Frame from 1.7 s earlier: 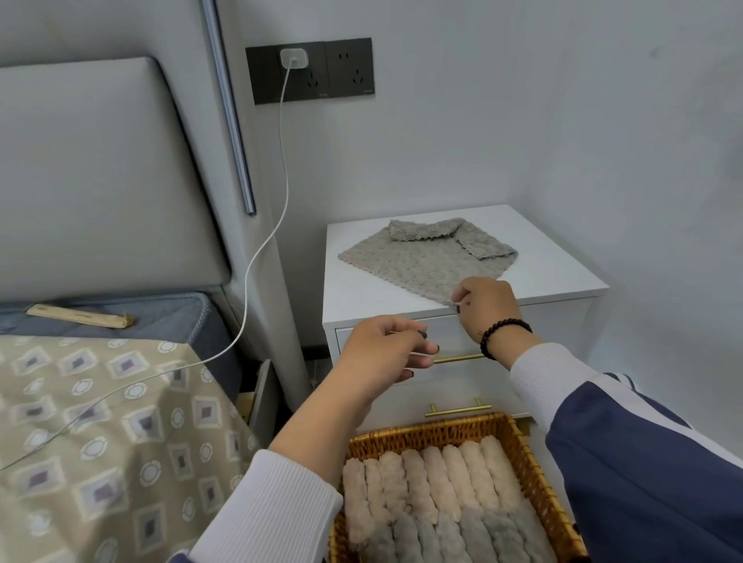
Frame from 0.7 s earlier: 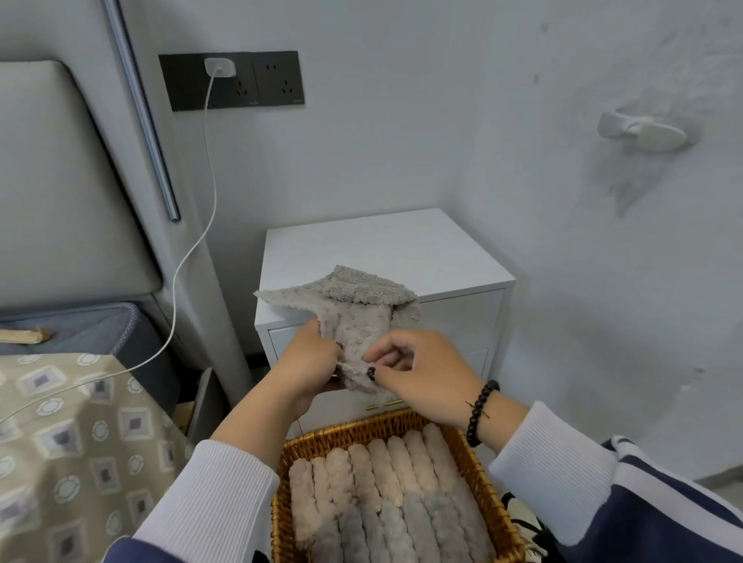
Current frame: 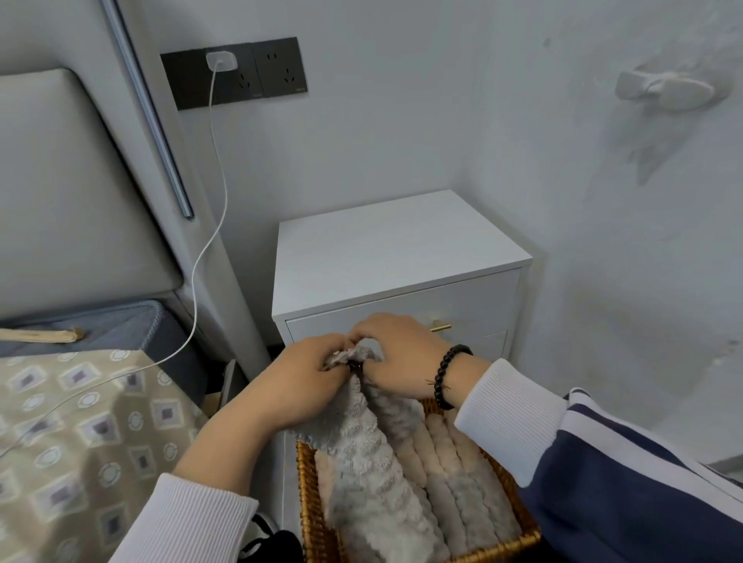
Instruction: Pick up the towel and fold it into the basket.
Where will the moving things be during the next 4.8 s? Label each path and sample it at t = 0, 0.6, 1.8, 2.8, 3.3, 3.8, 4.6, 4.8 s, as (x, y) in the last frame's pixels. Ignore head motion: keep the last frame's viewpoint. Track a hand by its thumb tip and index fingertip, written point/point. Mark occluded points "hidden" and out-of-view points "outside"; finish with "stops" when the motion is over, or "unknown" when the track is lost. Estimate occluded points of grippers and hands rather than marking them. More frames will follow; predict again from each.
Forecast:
grey textured towel: (369, 453) (349, 377) (393, 390) (396, 425) (370, 406) (369, 391) (372, 400) (372, 391)
left hand: (344, 363)/(361, 362) (306, 317)/(307, 318) (325, 305)/(352, 314) (392, 371)/(400, 360) (338, 359)/(368, 346) (316, 360)/(341, 353) (352, 349)/(349, 325) (350, 351)/(343, 325)
right hand: (361, 357)/(341, 343) (396, 339)/(396, 329) (415, 285)/(422, 306) (371, 337)/(383, 341) (391, 337)/(424, 361) (385, 339)/(406, 333) (367, 344)/(382, 305) (363, 335)/(375, 316)

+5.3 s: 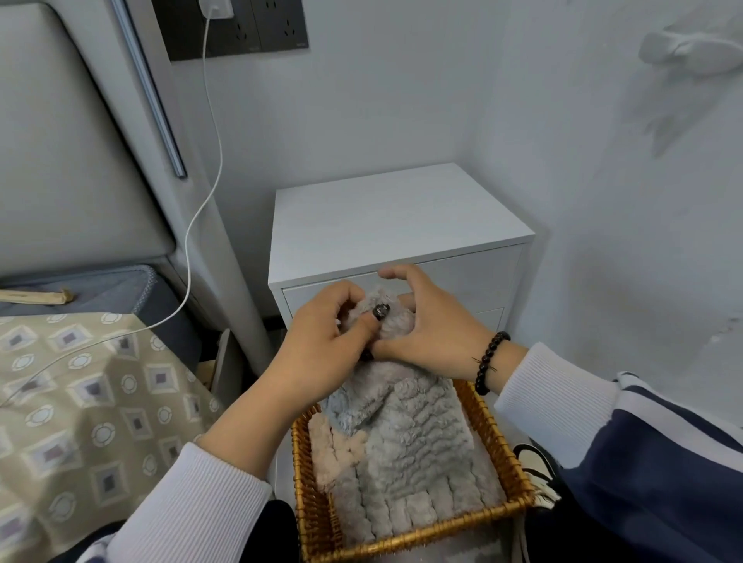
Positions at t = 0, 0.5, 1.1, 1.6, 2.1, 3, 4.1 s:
grey textured towel: (401, 406) (381, 345) (388, 322) (368, 341) (343, 353) (358, 310) (398, 309)
left hand: (373, 311)/(370, 314) (266, 264)/(268, 273) (298, 275)/(299, 291) (349, 287)/(369, 294) (328, 294)/(351, 301) (318, 285)/(330, 258) (364, 295)/(369, 292)
right hand: (361, 350)/(374, 272) (434, 337)/(437, 328) (453, 257)/(472, 268) (377, 281)/(370, 271) (355, 299)/(351, 298) (393, 292)/(377, 288) (432, 303)/(416, 301)

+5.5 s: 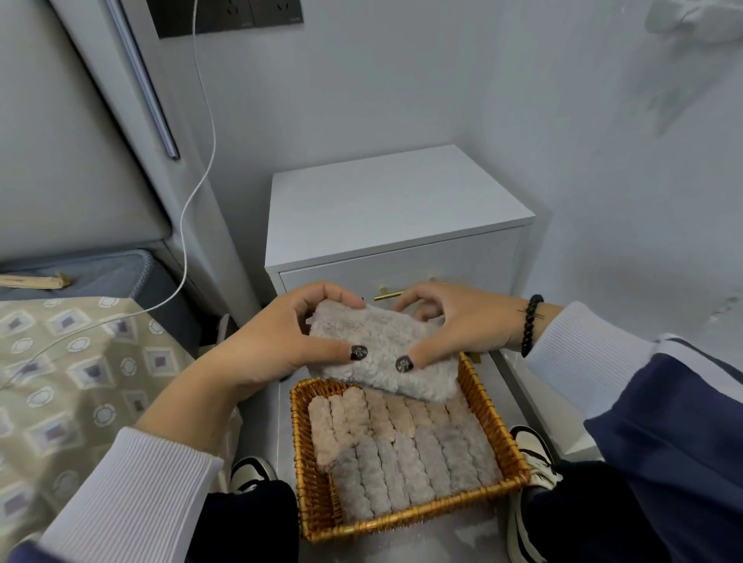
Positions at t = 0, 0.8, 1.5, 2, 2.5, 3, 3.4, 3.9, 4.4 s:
grey textured towel: (383, 348) (322, 377) (325, 440) (325, 447) (326, 453) (326, 460) (323, 460) (319, 472) (320, 482)
left hand: (363, 361)/(362, 310) (327, 352)/(318, 359) (326, 426)/(324, 413) (332, 454)/(330, 463) (332, 459)/(328, 463) (331, 433)/(326, 399) (320, 433)/(331, 406) (331, 454)/(333, 407) (324, 458)/(333, 408)
right hand: (400, 366)/(389, 318) (313, 400)/(315, 392) (316, 475)/(328, 442) (326, 496)/(330, 494) (334, 504)/(333, 508) (317, 480)/(323, 444) (323, 509)/(313, 464) (321, 506)/(322, 459) (330, 488)/(335, 477)

